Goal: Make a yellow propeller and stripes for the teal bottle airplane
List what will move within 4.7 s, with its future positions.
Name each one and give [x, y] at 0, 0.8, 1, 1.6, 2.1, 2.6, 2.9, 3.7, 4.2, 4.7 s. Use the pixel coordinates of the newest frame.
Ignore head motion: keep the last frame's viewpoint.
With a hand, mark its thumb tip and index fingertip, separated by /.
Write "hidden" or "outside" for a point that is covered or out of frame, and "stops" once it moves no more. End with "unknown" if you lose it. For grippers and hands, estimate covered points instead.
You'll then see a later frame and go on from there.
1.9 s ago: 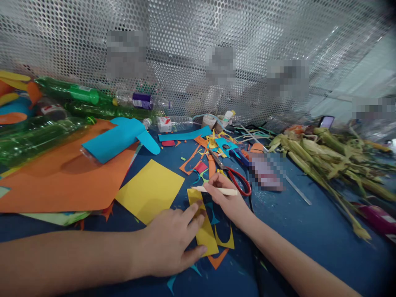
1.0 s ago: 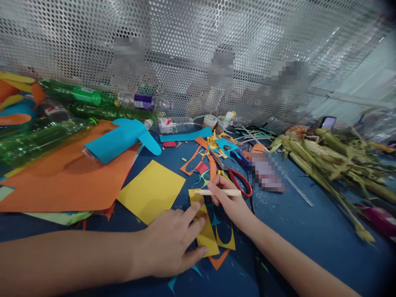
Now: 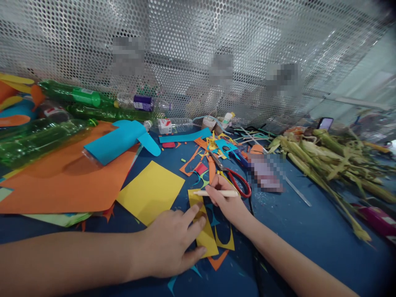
cream marker pen: [217, 193] [215, 195] [215, 196] [214, 196] [214, 197] [216, 194] [219, 193] [223, 195] [234, 182] [219, 197]
left hand: [204, 250]/[205, 220] [204, 250]/[205, 220] [204, 250]/[205, 220] [204, 250]/[204, 221] [204, 250]/[205, 220] [205, 250]/[205, 220] [204, 249]/[205, 219] [205, 249]/[205, 220] [199, 236]/[203, 216] [186, 205]/[195, 193]
right hand: [206, 185]/[215, 193] [206, 187]/[214, 195] [205, 188]/[214, 196] [204, 190]/[212, 196] [203, 190]/[212, 196] [207, 187]/[215, 194] [210, 186]/[218, 192] [214, 189]/[223, 194] [231, 174]/[231, 179] [216, 185]/[225, 193]

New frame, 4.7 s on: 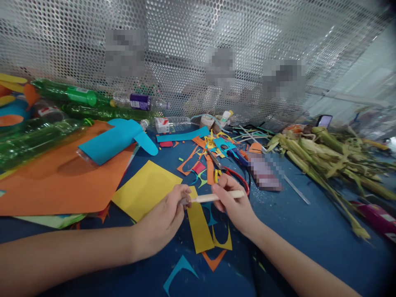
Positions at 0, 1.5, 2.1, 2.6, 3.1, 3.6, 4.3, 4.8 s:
cream marker pen: [217, 196] [225, 153] [222, 141] [214, 141] [214, 146] stops
left hand: [183, 205]/[192, 192] [197, 229]/[201, 228] [200, 239]/[203, 229] [201, 240]/[204, 227] [201, 241]/[203, 228] [201, 241]/[202, 227] [201, 241]/[203, 228] [199, 236]/[204, 220]
right hand: [212, 184]/[222, 192] [227, 168]/[222, 165] [231, 144]/[225, 137] [219, 142]/[220, 139] [214, 136]/[216, 132] [216, 135]/[218, 131] [227, 123]/[228, 119] [235, 114]/[221, 130]

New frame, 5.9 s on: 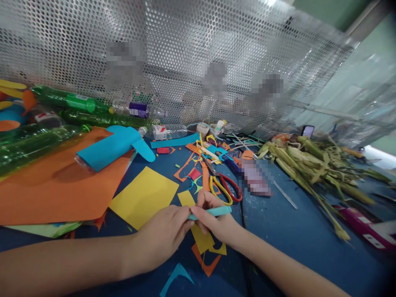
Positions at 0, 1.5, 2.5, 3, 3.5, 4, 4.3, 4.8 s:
teal marker pen: [211, 213] [230, 182] [205, 199] [205, 201] [207, 197] [210, 197] stops
left hand: [191, 222]/[192, 225] [198, 257]/[204, 235] [201, 257]/[196, 226] stops
right hand: [192, 206]/[201, 212] [225, 171]/[233, 188] [196, 191]/[206, 199] [195, 193]/[204, 200] [198, 190]/[207, 197] [203, 188]/[212, 196] [205, 189]/[214, 194] [206, 190]/[216, 196]

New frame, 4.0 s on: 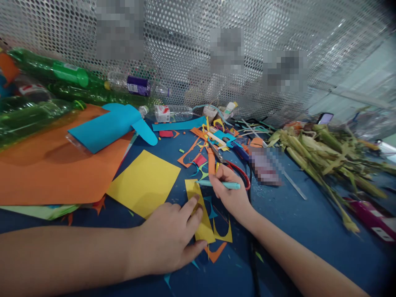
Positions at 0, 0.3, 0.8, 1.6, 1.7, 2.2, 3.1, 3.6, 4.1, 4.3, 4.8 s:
teal marker pen: [218, 185] [220, 184] [222, 185] [214, 187] [214, 186] [212, 187] [224, 181] [222, 183] [229, 172] stops
yellow paper strip: [200, 211] [200, 211] [200, 211] [200, 211] [200, 211] [200, 211] [200, 211] [200, 211] [201, 213] [201, 219] [207, 216]
right hand: [210, 176]/[220, 184] [212, 176]/[223, 182] [214, 178]/[225, 184] [207, 178]/[216, 184] [207, 178]/[215, 185] [205, 179]/[213, 186] [220, 173]/[229, 182] [216, 174]/[224, 180] [227, 162]/[228, 171] [226, 162]/[225, 170] [226, 163]/[225, 170]

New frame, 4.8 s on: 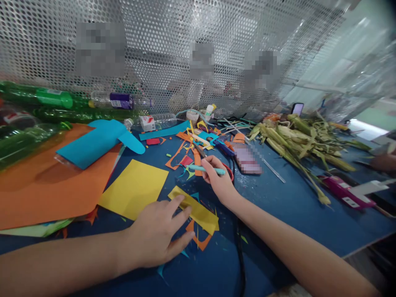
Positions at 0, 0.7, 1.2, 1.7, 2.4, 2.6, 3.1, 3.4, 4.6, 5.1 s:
teal marker pen: [206, 169] [206, 169] [205, 170] [200, 179] [197, 183] [197, 183] [196, 184] [196, 184] [204, 179] [205, 179]
yellow paper strip: [193, 210] [188, 212] [189, 218] [190, 208] stops
left hand: [191, 233]/[191, 210] [195, 250]/[192, 216] [190, 239]/[192, 209] [190, 230]/[188, 204] [193, 235]/[185, 205] [193, 235]/[186, 204] stops
right hand: [203, 160]/[204, 167] [203, 161]/[203, 167] [203, 160]/[202, 168] [193, 171]/[202, 177] [188, 177]/[198, 182] [187, 178]/[198, 182] [187, 179]/[196, 182] [187, 178]/[196, 182] [198, 173]/[207, 178] [199, 173]/[209, 177]

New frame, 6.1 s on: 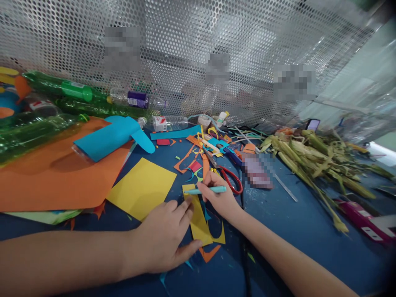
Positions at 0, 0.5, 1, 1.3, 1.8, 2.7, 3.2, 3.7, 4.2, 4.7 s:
teal marker pen: [206, 191] [205, 191] [217, 185] [216, 186] [216, 186] [210, 186] [204, 185] [198, 189] [199, 190] [199, 164]
left hand: [199, 243]/[192, 211] [200, 243]/[192, 210] [200, 243]/[194, 208] [200, 243]/[194, 208] [199, 241]/[195, 206] [180, 186]/[184, 175] [182, 189]/[185, 180] [182, 197]/[186, 191] [183, 197]/[187, 191] [187, 201]/[189, 191]
right hand: [197, 182]/[207, 189] [197, 183]/[207, 189] [212, 176]/[222, 184] [211, 178]/[219, 184] [210, 179]/[218, 185] [214, 174]/[222, 185] [205, 177]/[213, 186] [204, 174]/[210, 186] [203, 174]/[206, 187] [208, 172]/[202, 162]

